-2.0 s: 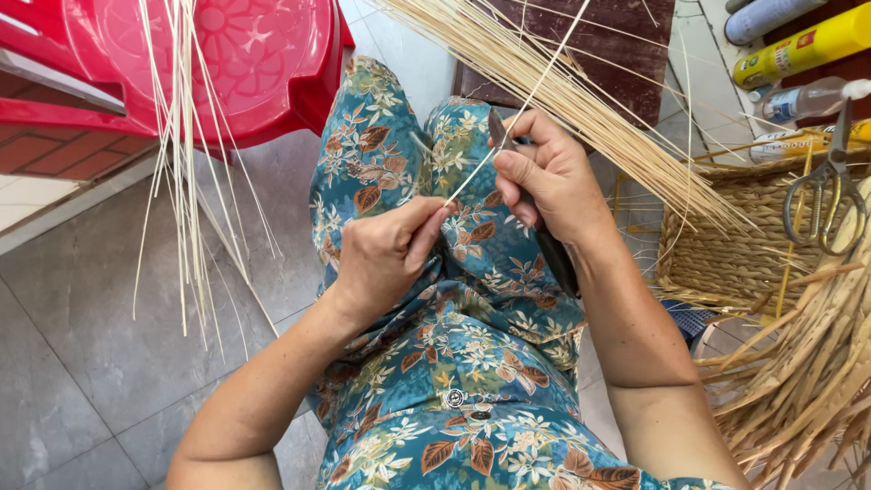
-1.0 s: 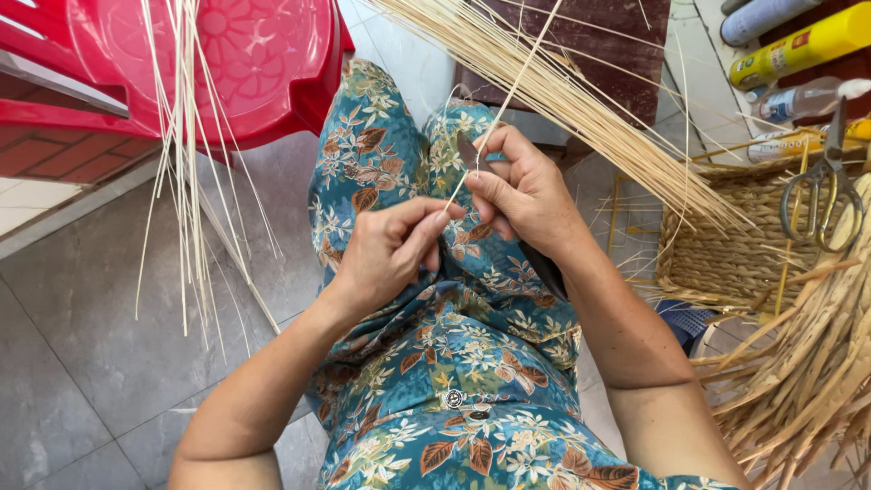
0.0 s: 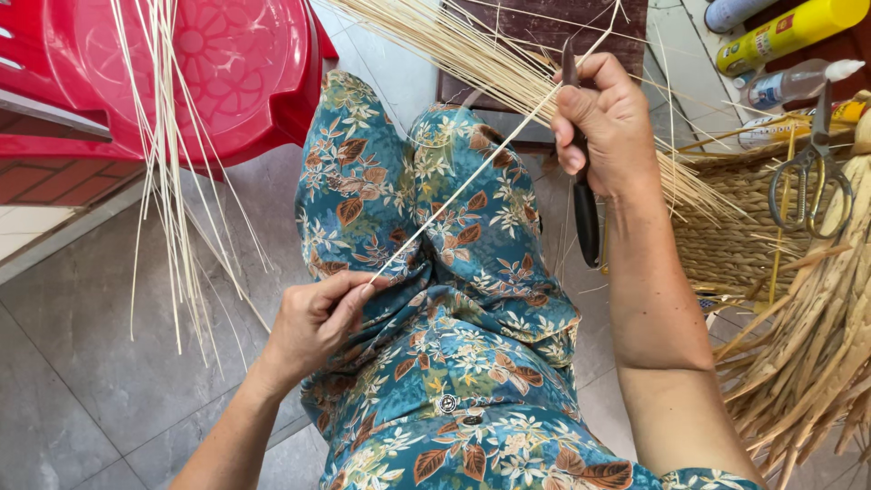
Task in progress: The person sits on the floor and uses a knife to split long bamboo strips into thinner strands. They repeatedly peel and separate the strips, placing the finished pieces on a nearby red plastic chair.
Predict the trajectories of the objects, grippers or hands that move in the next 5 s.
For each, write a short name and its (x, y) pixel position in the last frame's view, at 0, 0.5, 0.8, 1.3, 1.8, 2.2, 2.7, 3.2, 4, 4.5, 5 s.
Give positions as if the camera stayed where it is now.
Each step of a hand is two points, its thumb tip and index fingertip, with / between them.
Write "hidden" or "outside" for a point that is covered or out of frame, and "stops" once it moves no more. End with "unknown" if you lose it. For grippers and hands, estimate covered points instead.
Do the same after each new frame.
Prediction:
black-handled knife: (578, 157) (551, 208) (520, 215) (660, 156) (616, 198) (870, 103) (828, 114) (731, 168) (575, 164) (659, 136) (546, 191)
long thin bamboo strip: (470, 180) (455, 159) (460, 177) (464, 170) (430, 171) (373, 176) (336, 180) (331, 166) (436, 204) (490, 153) (484, 204)
left hand: (372, 286)/(386, 273) (421, 220)/(436, 213) (425, 221)/(433, 209) (398, 245)/(407, 231) (373, 250)/(378, 233) (333, 250)/(338, 231) (309, 250)/(318, 236) (320, 235)/(339, 218) (361, 293)/(378, 282) (318, 305)/(333, 283) (419, 271)/(428, 246)
right hand: (559, 86)/(562, 83) (513, 167)/(519, 94) (484, 194)/(481, 115) (663, 79)/(681, 30) (613, 130)/(601, 99) outside (849, 52)/(842, 43) (724, 103)/(713, 77) (564, 97)/(549, 81) (670, 55)/(666, 21) (533, 136)/(524, 95)

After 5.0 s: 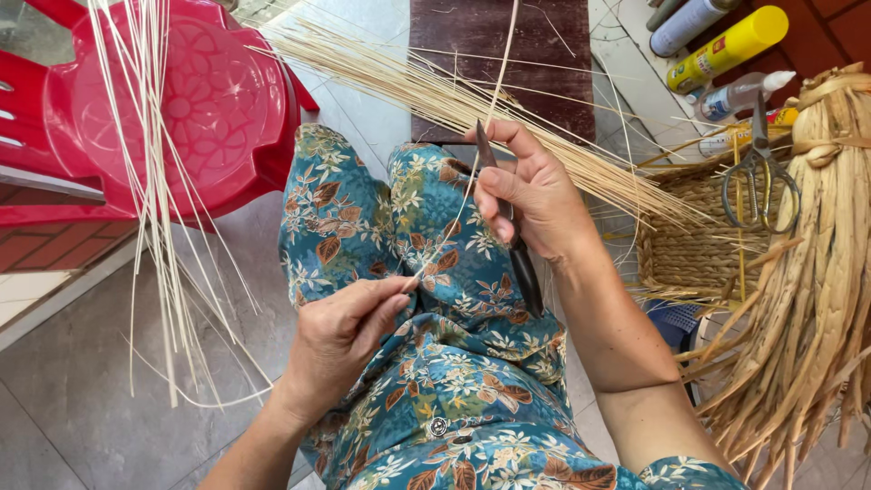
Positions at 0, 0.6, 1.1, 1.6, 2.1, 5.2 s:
black-handled knife: (505, 218) (565, 197) (457, 305) (435, 289) (439, 274) (440, 255)
long thin bamboo strip: (449, 234) (417, 206) (388, 211) (395, 230) (418, 212) hidden
left hand: (395, 303)/(401, 278) (355, 262)/(374, 245) (361, 241)/(369, 223) (368, 247)/(346, 208) (378, 269)/(338, 206) unknown
right hand: (486, 170)/(476, 135) (569, 137)/(560, 85) (433, 268)/(420, 214) (405, 280)/(390, 228) (414, 265)/(395, 228) (416, 226)/(398, 211)

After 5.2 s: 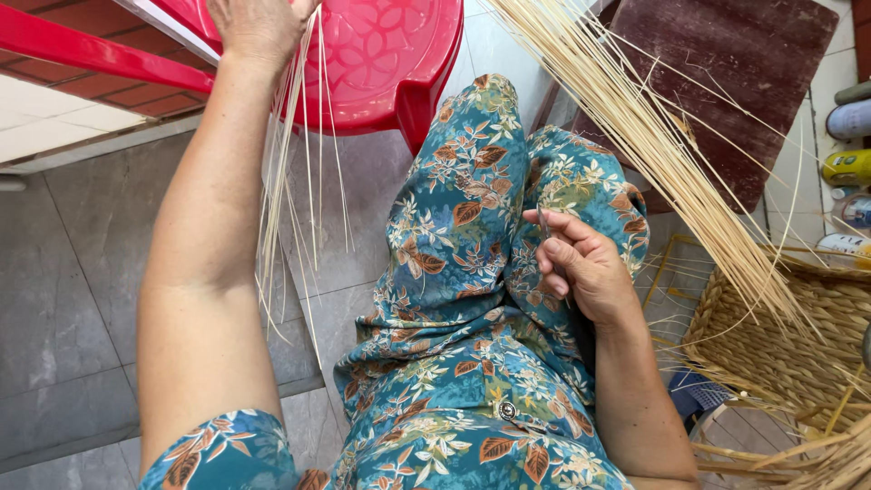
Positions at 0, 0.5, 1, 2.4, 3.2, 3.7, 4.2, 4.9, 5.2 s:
black-handled knife: (561, 279) (564, 280) (522, 254) (413, 138) (468, 182) (671, 302) (799, 248) outside (830, 337)
long thin bamboo strip: (796, 184) (796, 184) (796, 184) (796, 184) (796, 184) (796, 184) (784, 258) outside (775, 286)
bunch of thin pale bamboo strands: (295, 75) (295, 75) (299, 70) (303, 90) (314, 71) (344, 68) stops
right hand: (552, 241)/(533, 215) (550, 239)/(534, 216) (498, 173)/(478, 130) (373, 58)/(356, 49) (460, 100)/(425, 92) (648, 229)/(626, 200) (818, 174)/(812, 189) outside (763, 275)/(767, 274)

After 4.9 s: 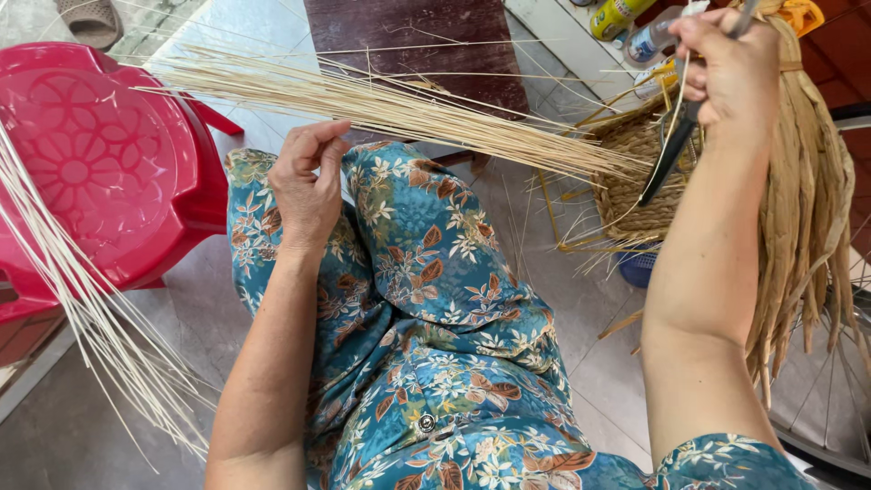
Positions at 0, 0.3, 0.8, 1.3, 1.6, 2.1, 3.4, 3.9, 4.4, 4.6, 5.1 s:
black-handled knife: (697, 102) (623, 180) (517, 292) (636, 226) (671, 220) (573, 257) (407, 209) (409, 223) (474, 246) (487, 232) (493, 225)
long thin bamboo strip: (678, 109) (558, 172) (362, 275) (304, 252) (300, 262) (171, 466) (378, 232) (385, 239) (406, 211) (405, 219) (409, 235)
left hand: (339, 138)/(344, 123) (382, 153)/(393, 128) (161, 184)/(175, 161) outside outside outside (275, 416)/(290, 399) (346, 327)/(350, 282) (353, 279)/(371, 265) (333, 300)/(348, 287) (339, 334)/(352, 306)
right hand: (686, 25)/(683, 27) (518, 184)/(522, 181) (459, 287)/(462, 285) (589, 193)/(590, 191) (630, 170)/(631, 169) (594, 168)/(565, 189) (397, 218)/(385, 190) (400, 227)/(388, 203) (464, 228)/(423, 167) (483, 214)/(440, 164) (489, 207)/(446, 163)

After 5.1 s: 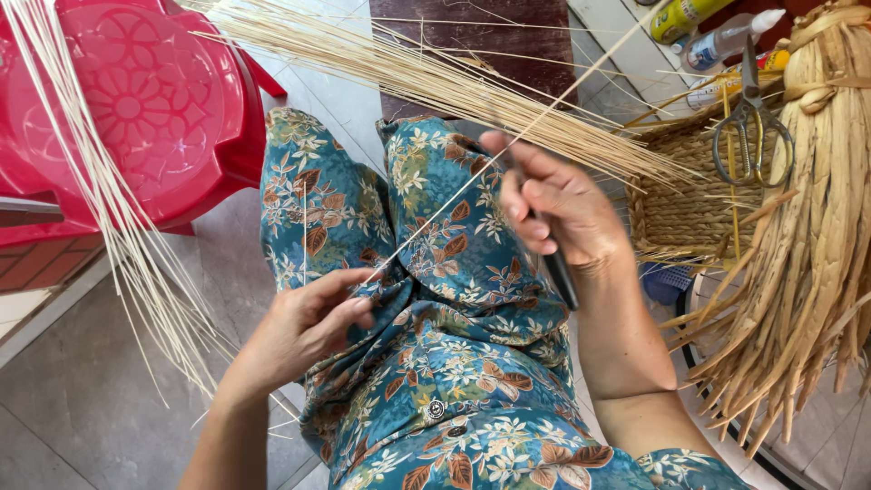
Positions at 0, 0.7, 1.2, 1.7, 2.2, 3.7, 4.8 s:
black-handled knife: (531, 207) (588, 173) (690, 131) (497, 237) (394, 285) (427, 145) (587, 80)
long thin bamboo strip: (442, 208) (464, 197) (429, 209) (424, 156) outside (213, 217) (353, 177)
left hand: (359, 299)/(375, 274) (361, 284)/(381, 282) (349, 289)/(367, 289) (376, 213)/(389, 199) (214, 63)/(213, 11) outside unknown
right hand: (531, 186)/(489, 139) (596, 149)/(555, 104) (727, 87)/(698, 55) (491, 229)/(446, 200) (408, 259)/(310, 247) (424, 107)/(380, 56) (612, 41)/outside

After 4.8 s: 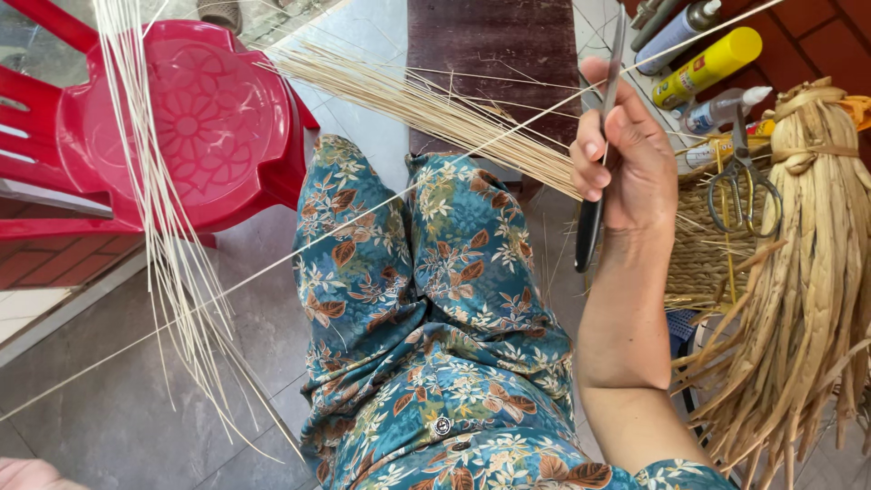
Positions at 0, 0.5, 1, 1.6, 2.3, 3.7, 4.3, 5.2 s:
black-handled knife: (602, 143) (680, 116) (619, 140) (529, 224) (608, 159) (475, 144) (435, 148) (612, 103)
long thin bamboo strip: (388, 201) (369, 214) (398, 193) (472, 149) (456, 159) (392, 217) hidden hidden
bunch of thin pale bamboo strands: (152, 197) (152, 197) (152, 197) (152, 197) (152, 197) (152, 197) (152, 197) (141, 172)
right hand: (626, 114)/(595, 74) (716, 70)/(690, 53) (651, 102)/(617, 80) (514, 213)/(532, 134) (578, 147)/(617, 92) (463, 102)/(457, 126) (397, 128)/(383, 118) (585, 93)/(589, 74)

